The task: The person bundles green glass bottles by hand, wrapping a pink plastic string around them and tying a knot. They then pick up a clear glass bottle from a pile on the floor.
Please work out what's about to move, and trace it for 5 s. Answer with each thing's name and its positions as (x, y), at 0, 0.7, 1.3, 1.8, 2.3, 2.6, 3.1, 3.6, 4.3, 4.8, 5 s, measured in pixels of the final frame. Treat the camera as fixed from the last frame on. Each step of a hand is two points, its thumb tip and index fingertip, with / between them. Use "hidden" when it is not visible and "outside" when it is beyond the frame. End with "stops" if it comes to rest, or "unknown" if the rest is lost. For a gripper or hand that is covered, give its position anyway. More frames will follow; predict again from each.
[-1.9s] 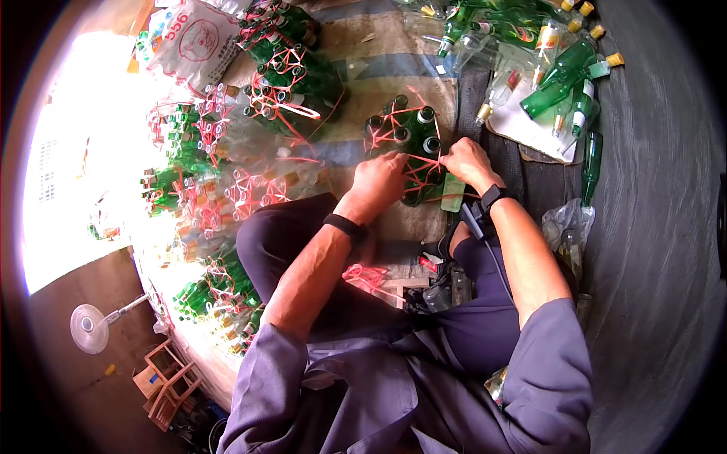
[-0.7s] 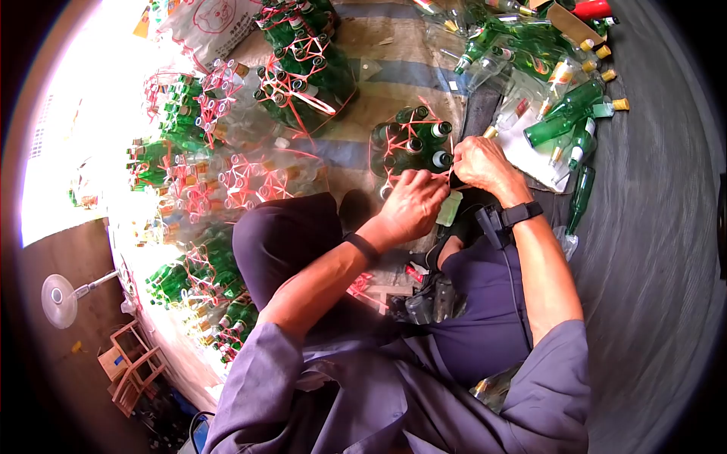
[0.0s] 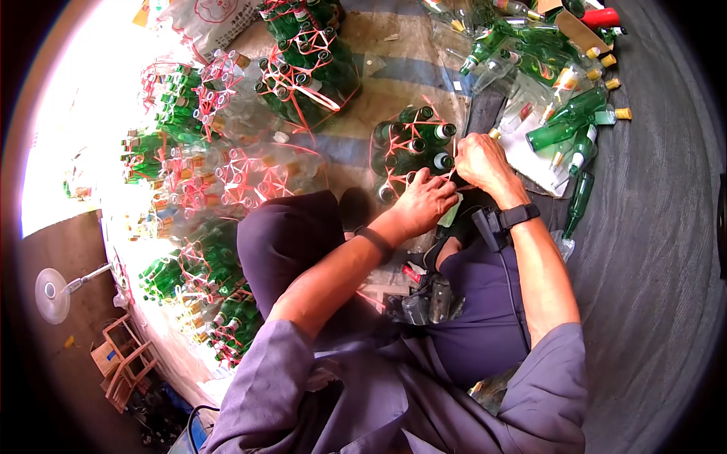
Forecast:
bundle of green glass bottles: (411, 150) (414, 177) (421, 178) (426, 166) (424, 164) (425, 163) (429, 163) (421, 163) (416, 157) stops
pink plastic string: (451, 175) (438, 211) (438, 211) (438, 197) (437, 200) (442, 194) (452, 200) (434, 160) (443, 176) (450, 180) (453, 180)
left hand: (441, 205)/(451, 197) (404, 230)/(428, 214) (404, 178)/(395, 177) (405, 157)/(378, 138) (428, 202)/(417, 163) (422, 193)/(415, 162) stops
right hand: (465, 152)/(467, 153) (454, 188)/(453, 185) (452, 187)/(454, 186) (454, 179)/(455, 180) (452, 181)/(455, 181) (466, 181)/(466, 179) (472, 202)/(475, 201) (436, 158)/(439, 161) (452, 161)/(453, 167) (458, 172)/(464, 178) (460, 176)/(462, 182)

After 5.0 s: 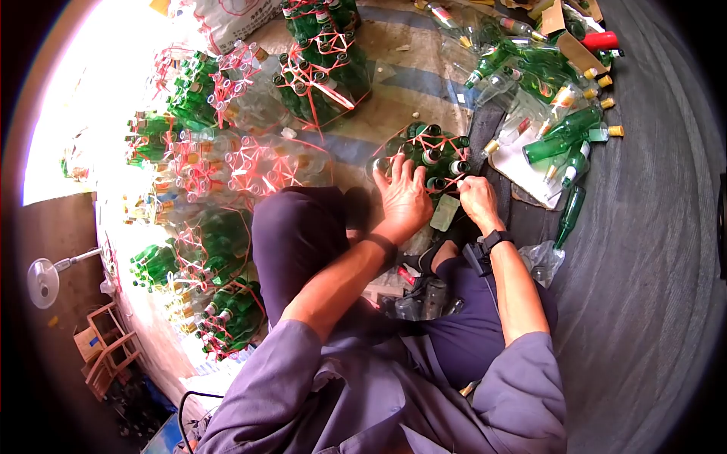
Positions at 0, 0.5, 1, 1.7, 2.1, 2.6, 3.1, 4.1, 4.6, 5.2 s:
bundle of green glass bottles: (423, 157) (427, 158) (427, 159) (427, 158) (429, 159) (428, 160) (427, 163) (439, 168) stops
left hand: (422, 189)/(420, 168) (446, 206)/(452, 171) (442, 195)/(456, 160) (440, 187)/(461, 154) (441, 185)/(460, 154) (437, 183)/(463, 150) (434, 184)/(455, 158) (435, 160)/(444, 156) (437, 144)/(446, 140) (443, 144)/(451, 145)
right hand: (461, 179)/(463, 185) (450, 177)/(452, 183) (450, 175)/(456, 185) (443, 170)/(457, 183) (449, 174)/(457, 184) (452, 183)/(451, 186) (449, 188)/(443, 185) (451, 182)/(450, 184) stops

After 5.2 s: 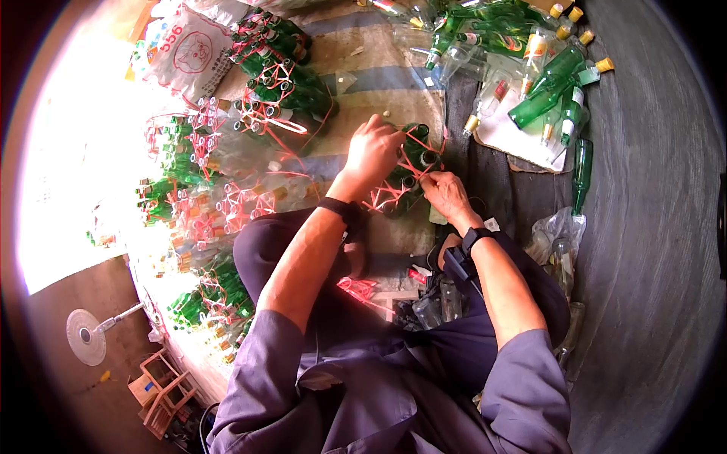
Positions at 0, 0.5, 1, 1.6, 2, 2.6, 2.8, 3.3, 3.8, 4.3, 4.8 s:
bundle of green glass bottles: (402, 168) (402, 169) (396, 164) (393, 176) (394, 185) (396, 184) (397, 183) (393, 185) stops
pink plastic string: (412, 168) (422, 173) (431, 181) (430, 204) (430, 215) (428, 218) (430, 222) (430, 219) (419, 231) (444, 249) (439, 251)
left hand: (394, 141)/(402, 139) (392, 152)/(401, 146) (409, 192)/(403, 147) (381, 197)/(405, 166) (390, 214)/(408, 180) (408, 206)/(401, 169) (407, 201)/(401, 167) (394, 207)/(399, 175) (423, 252)/(427, 246) (428, 257)/(432, 251) (434, 261)/(438, 252)
right hand: (422, 174)/(424, 180) (432, 174)/(433, 180) (437, 180)/(439, 190) (440, 210)/(441, 217) (442, 224)/(448, 231) (437, 226)/(443, 235) (437, 230)/(446, 238) (440, 230)/(446, 234) (434, 250)/(441, 254) (497, 173)/(503, 183) (467, 170)/(467, 180)

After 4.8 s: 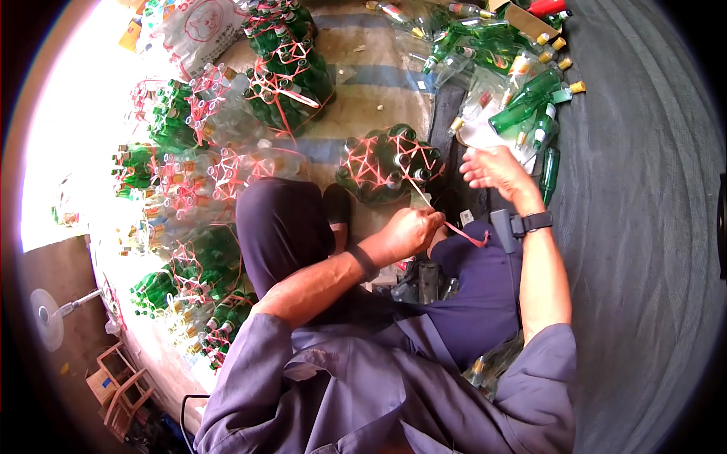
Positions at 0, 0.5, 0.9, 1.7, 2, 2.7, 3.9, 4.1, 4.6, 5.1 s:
pink plastic string: (438, 218) (424, 193) (420, 177) (422, 165) (425, 164) (426, 163) (429, 161) (428, 164) (425, 167) (432, 162)
left hand: (434, 227)/(438, 219) (426, 227)/(433, 215) (410, 181)/(408, 150) (405, 176)/(406, 150) (407, 173)/(406, 148) (413, 171)/(408, 147) (416, 161)/(421, 148) (419, 159)/(428, 150) (420, 160)/(430, 135) (421, 159)/(429, 139)
right hand: (470, 147)/(466, 158) (416, 183)/(417, 186) (434, 169)/(434, 173) (433, 154)/(440, 158) (438, 153)/(444, 157) (433, 154)/(441, 161) (422, 154)/(437, 166) (425, 157)/(436, 164) (422, 160)/(430, 166) (435, 160)/(434, 165)

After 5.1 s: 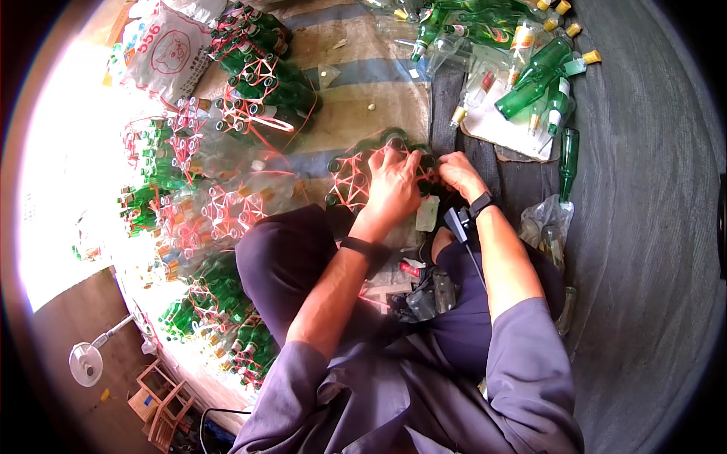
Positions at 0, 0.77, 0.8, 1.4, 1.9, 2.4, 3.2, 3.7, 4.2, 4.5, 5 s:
bundle of green glass bottles: (382, 173) (383, 173) (383, 173) (383, 175) (380, 177) (379, 176) (383, 172) (373, 174) (370, 184) stops
pink plastic string: (428, 174) (432, 177) (432, 177) (408, 180) (390, 175) (397, 141) (382, 171) (355, 202) (369, 248) (373, 257) (376, 258)
left hand: (414, 175)/(420, 151) (407, 172)/(408, 165) (407, 172)/(407, 164) (392, 168)/(389, 164) (370, 172)/(368, 167) (352, 196)/(324, 183) (342, 167)/(321, 155) (338, 149)/(333, 136) (284, 181)/(295, 177) (299, 234)/(309, 230) (255, 371)/(257, 355)
right hand: (434, 169)/(433, 174) (454, 146)/(452, 157) (456, 145)/(453, 156) (434, 165)/(433, 167) (399, 172)/(408, 183) (410, 150)/(409, 170) (382, 196)/(385, 197) (347, 219)/(353, 237) (375, 240)/(377, 261) (385, 249)/(379, 266) (383, 251)/(375, 265)

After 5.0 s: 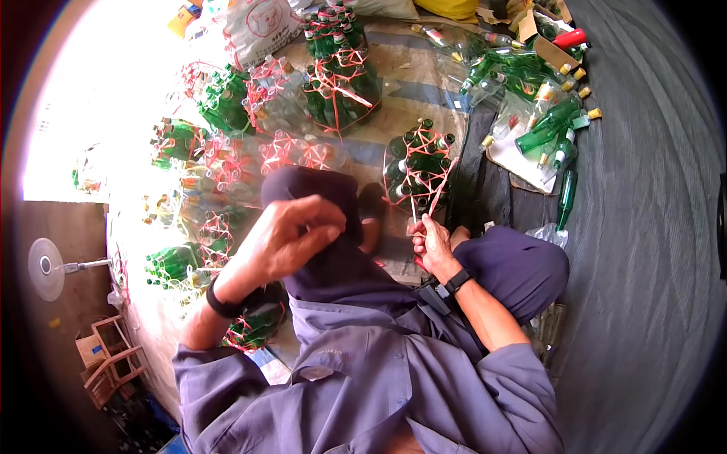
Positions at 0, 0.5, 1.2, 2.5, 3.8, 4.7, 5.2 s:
pink plastic string: (418, 218) (421, 227) (427, 228) (415, 206) (423, 195) (429, 201) (425, 207)
left hand: (337, 229)/(339, 222) (411, 223)/(411, 224) (417, 223)/(417, 223) (419, 241)/(423, 233) (408, 191)/(413, 186) (411, 195)/(419, 186) (415, 195)/(419, 188)
right hand: (425, 213)/(416, 224) (429, 220)/(421, 232) (428, 224)/(421, 233) (418, 203)/(414, 207) (440, 188)/(436, 190) (438, 191)/(434, 196) (434, 206)/(427, 209)

